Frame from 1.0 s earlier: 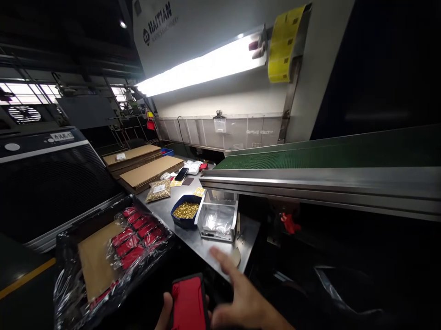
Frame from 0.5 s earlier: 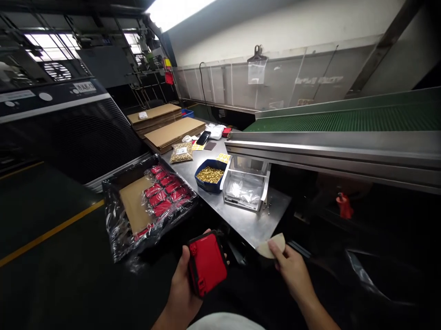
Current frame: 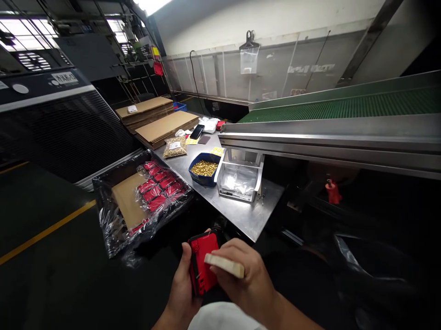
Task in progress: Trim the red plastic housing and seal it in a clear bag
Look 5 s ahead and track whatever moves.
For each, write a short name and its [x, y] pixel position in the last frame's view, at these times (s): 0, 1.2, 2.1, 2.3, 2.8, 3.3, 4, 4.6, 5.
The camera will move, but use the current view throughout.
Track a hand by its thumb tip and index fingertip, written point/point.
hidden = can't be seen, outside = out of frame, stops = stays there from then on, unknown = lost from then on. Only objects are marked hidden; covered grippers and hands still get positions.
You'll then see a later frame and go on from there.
red plastic housing with black trim: [205, 262] [210, 261] [210, 259] [211, 254] [210, 270] [213, 266] [205, 293] [200, 267] [200, 269]
beige semicircular pad: [225, 266] [222, 268] [249, 216] stops
left hand: [190, 241]/[206, 234] [198, 240]/[218, 239] [208, 270]/[198, 223] [216, 282]/[198, 223] [224, 311]/[196, 235] [196, 307]/[199, 231] [188, 244]/[217, 235] [177, 234]/[205, 229] [169, 237]/[202, 228]
right hand: [215, 265]/[210, 256] [221, 257]/[219, 253] [225, 237]/[226, 222] [214, 268]/[220, 230] [222, 273]/[219, 244] [219, 298]/[231, 230] [223, 300]/[212, 293] [260, 203]/[264, 203] [267, 201]/[269, 202]

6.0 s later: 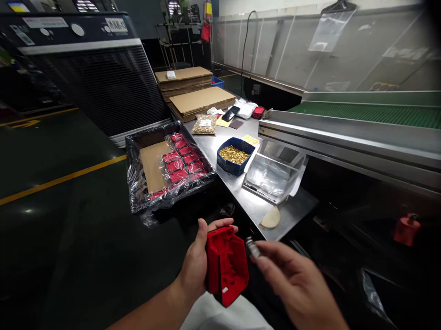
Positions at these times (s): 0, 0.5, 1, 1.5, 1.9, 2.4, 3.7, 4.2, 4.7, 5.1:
red plastic housing with black trim: [227, 265] [223, 268] [226, 273] [227, 274] [234, 280] [235, 287] [239, 297] stops
metal nail clipper: [253, 248] [222, 250] [229, 249] [227, 253] [243, 247] [238, 250] [245, 258] stops
left hand: [203, 218]/[229, 222] [204, 222]/[232, 225] [207, 222]/[234, 229] [209, 223]/[236, 230] [214, 225]/[240, 234] [219, 225]/[245, 240] [225, 229]/[251, 247] [223, 226]/[250, 244] [226, 228]/[252, 245] [228, 229]/[252, 246]
right hand: [264, 255]/[258, 242] [228, 257]/[221, 262] [235, 258]/[229, 260] [230, 260]/[226, 269] [242, 259]/[238, 257] [242, 263]/[235, 255] [247, 270]/[241, 269] [247, 271]/[240, 258] [252, 271]/[242, 256] [251, 267]/[244, 255]

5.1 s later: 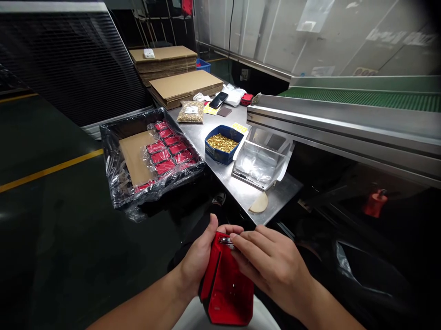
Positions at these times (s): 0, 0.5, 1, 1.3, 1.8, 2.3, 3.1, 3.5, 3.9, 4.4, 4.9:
red plastic housing with black trim: [227, 281] [225, 271] [223, 271] [225, 272] [227, 258] [252, 249] [253, 253] [259, 254] [255, 244] [263, 247] [268, 275]
metal nail clipper: [227, 241] [236, 243] [231, 246] [233, 247] [238, 287] [271, 222] [261, 218] [264, 214] [276, 224] [295, 222] [278, 233]
left hand: [216, 216]/[241, 230] [207, 214]/[232, 221] [207, 215]/[232, 220] [210, 215]/[233, 221] [210, 212]/[237, 224] [241, 247]/[244, 227] [251, 248]/[249, 234] [263, 271]/[259, 235] [251, 255]/[238, 229] [254, 254]/[244, 236] [275, 273]/[262, 231]
right hand: [239, 250]/[232, 239] [237, 255]/[232, 249] [231, 255]/[228, 258] [233, 254]/[232, 264] [252, 299]/[244, 274] [278, 226]/[267, 232] [268, 222]/[261, 230] [273, 213]/[264, 225] [281, 221]/[270, 225] [304, 224]/[286, 227] [293, 234]/[275, 235]

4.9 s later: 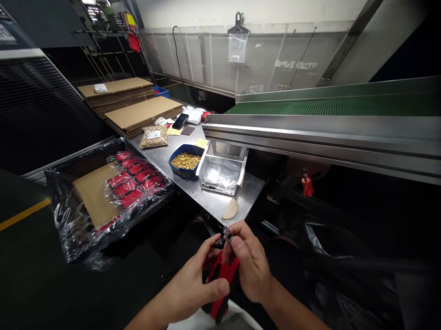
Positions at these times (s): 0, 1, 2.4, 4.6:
red plastic housing with black trim: [223, 280] [210, 264] [225, 259] [236, 209]
metal nail clipper: [227, 237] [243, 195] stops
left hand: [226, 276]/[223, 238] [220, 290]/[216, 237] [198, 257]/[197, 231] [250, 217]/[242, 190]
right hand: [236, 234]/[227, 239] [233, 228]/[229, 219] [242, 237]/[204, 251] [320, 185]/[311, 189]

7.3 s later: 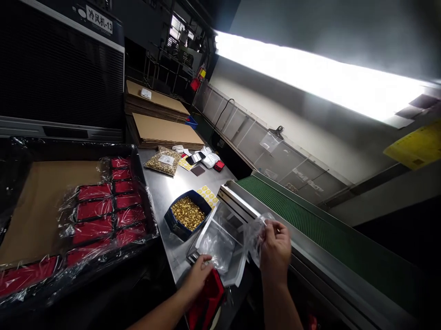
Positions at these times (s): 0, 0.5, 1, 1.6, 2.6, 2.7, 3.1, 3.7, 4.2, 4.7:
red plastic housing with black trim: [206, 301] outside outside outside outside outside outside outside outside outside
clear plastic bag: [257, 238] [207, 315] outside outside outside outside outside outside outside outside

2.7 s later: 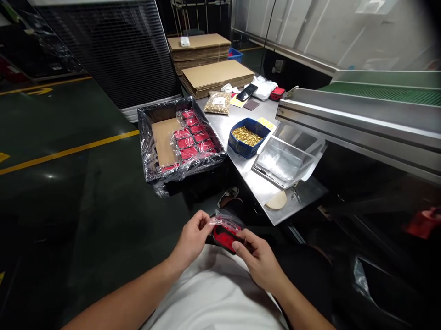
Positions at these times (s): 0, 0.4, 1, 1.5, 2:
red plastic housing with black trim: [227, 237] [232, 228] [229, 234] stops
clear plastic bag: [226, 225] [227, 234] [226, 244] stops
left hand: [214, 219]/[208, 226] [221, 236]/[216, 236] [219, 216]/[231, 226] stops
right hand: [235, 242]/[233, 246] [240, 237]/[237, 239] [242, 225]/[241, 244] [227, 231]/[234, 237] [242, 218]/[244, 240]

